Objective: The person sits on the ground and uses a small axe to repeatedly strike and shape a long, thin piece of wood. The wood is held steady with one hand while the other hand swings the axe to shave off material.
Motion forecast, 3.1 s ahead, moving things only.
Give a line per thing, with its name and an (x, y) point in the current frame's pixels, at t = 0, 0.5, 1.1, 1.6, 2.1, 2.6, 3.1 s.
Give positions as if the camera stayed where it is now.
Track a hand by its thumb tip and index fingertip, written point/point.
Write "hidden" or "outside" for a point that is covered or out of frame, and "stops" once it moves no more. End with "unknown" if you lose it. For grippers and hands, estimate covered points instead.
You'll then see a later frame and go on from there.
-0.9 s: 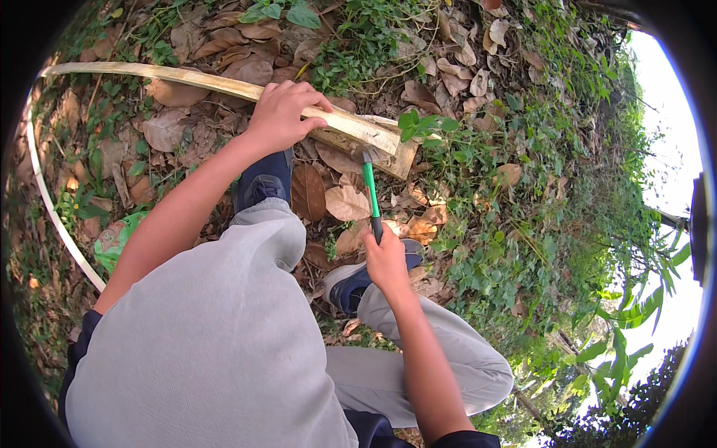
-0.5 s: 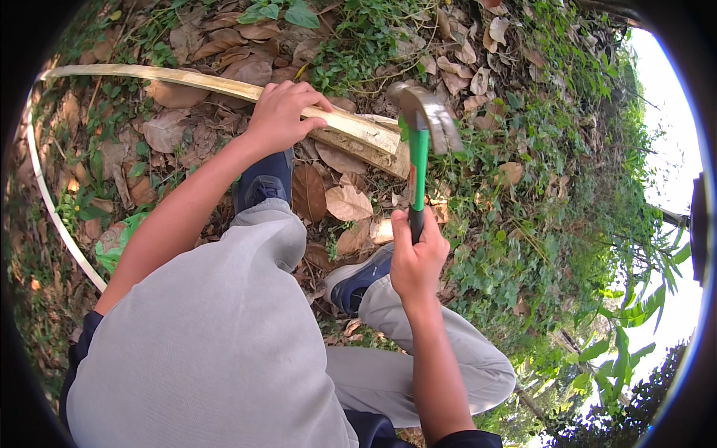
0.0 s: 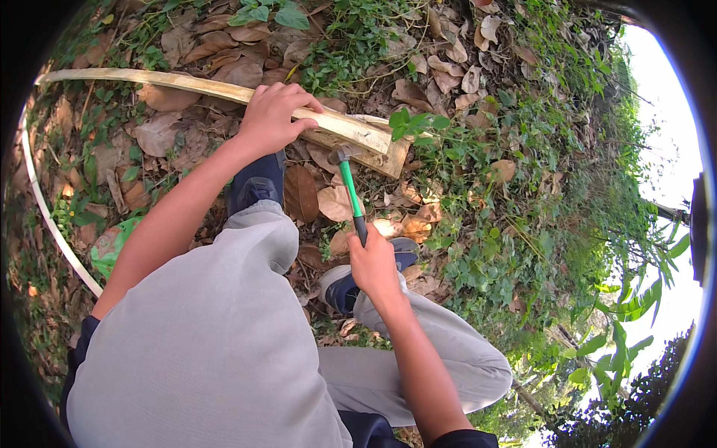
claw hammer with green and black handle: (350, 186) (451, 151) (378, 161) (369, 181) (464, 164) (353, 186) (463, 173)
right hand: (352, 235)/(360, 240) (398, 206)/(402, 219) (378, 218)/(384, 228) (364, 226)/(369, 233) (408, 212)/(408, 221) (341, 233)/(345, 244) (404, 206)/(402, 216)

